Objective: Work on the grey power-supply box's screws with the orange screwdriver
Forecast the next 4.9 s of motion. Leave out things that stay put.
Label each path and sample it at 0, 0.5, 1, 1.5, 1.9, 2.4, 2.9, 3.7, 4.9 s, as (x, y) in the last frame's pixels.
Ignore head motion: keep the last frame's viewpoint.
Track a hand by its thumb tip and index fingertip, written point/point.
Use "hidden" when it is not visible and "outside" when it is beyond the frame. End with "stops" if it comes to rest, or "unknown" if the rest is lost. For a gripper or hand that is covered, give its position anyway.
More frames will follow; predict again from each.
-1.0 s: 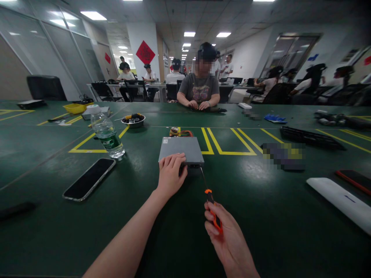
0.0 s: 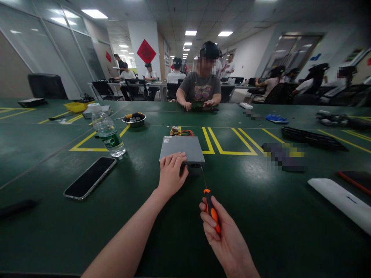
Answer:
orange and black screwdriver: (210, 203) (211, 203) (211, 203) (210, 202) (210, 203) (209, 202) (210, 202) (198, 204) (199, 202)
right hand: (210, 200)/(206, 199) (211, 199)/(210, 198) (210, 198)/(210, 199) (210, 199)/(208, 198) (211, 199)/(207, 198) (210, 200)/(203, 196) (211, 200)/(204, 198) (200, 197)/(192, 199) (199, 197)/(194, 198)

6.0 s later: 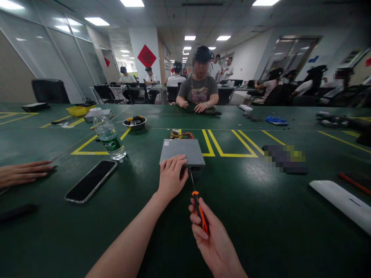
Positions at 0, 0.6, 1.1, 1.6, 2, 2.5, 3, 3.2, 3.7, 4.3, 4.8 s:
orange and black screwdriver: (198, 205) (199, 205) (198, 204) (198, 204) (197, 205) (198, 204) (198, 205) (198, 204) (207, 208) (212, 205) (211, 205)
right hand: (198, 201)/(193, 201) (200, 202)/(195, 201) (199, 201)/(193, 202) (200, 199)/(192, 199) (199, 200)/(190, 199) (199, 198)/(193, 199) (198, 199)/(193, 200) (199, 200)/(191, 200) (207, 203)/(201, 203) (211, 201)/(207, 200) (212, 202)/(204, 197)

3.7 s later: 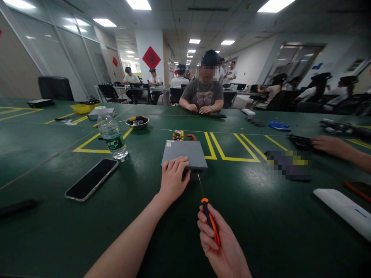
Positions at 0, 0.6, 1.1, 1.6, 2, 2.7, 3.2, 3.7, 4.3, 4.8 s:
right hand: (208, 207)/(202, 207) (213, 205)/(209, 204) (213, 206)/(206, 201) (211, 205)/(204, 202) (212, 206)/(208, 203) (214, 205)/(211, 204) (214, 207)/(211, 204) (214, 204)/(209, 203) (213, 205)/(207, 203) (213, 204)/(206, 202)

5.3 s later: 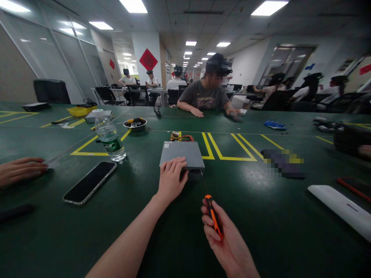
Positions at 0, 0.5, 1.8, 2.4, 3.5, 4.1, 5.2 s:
orange and black screwdriver: (211, 208) (211, 208) (212, 208) (206, 211) (198, 207) stops
right hand: (211, 205)/(207, 202) (211, 205)/(209, 203) (213, 205)/(208, 203) (207, 206)/(200, 207) (197, 206)/(198, 205) (198, 205)/(196, 204) (194, 205)/(194, 205)

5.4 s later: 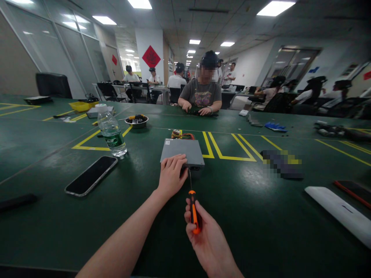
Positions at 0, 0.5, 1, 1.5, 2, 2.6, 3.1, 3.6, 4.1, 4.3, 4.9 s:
orange and black screwdriver: (193, 204) (195, 203) (192, 203) (201, 205) (209, 205) stops
right hand: (195, 201)/(190, 200) (197, 202)/(190, 199) (194, 201)/(187, 200) (203, 202)/(194, 202) (209, 203)/(202, 203) (208, 202)/(201, 203) (208, 201)/(202, 204) (207, 205)/(207, 205) (210, 198)/(206, 200) (205, 202)/(206, 201) (212, 203)/(204, 205)

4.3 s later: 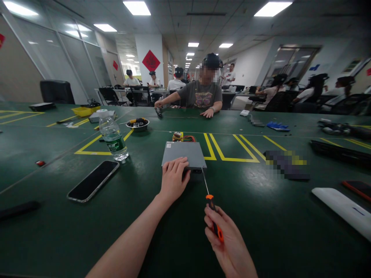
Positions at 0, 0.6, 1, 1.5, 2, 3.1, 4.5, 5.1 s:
right hand: (208, 206)/(209, 206) (215, 207)/(207, 209) (215, 206)/(206, 208) (209, 211)/(206, 213) (213, 218)/(208, 202) (210, 243)/(200, 223) (207, 238)/(202, 227) (209, 240)/(201, 222)

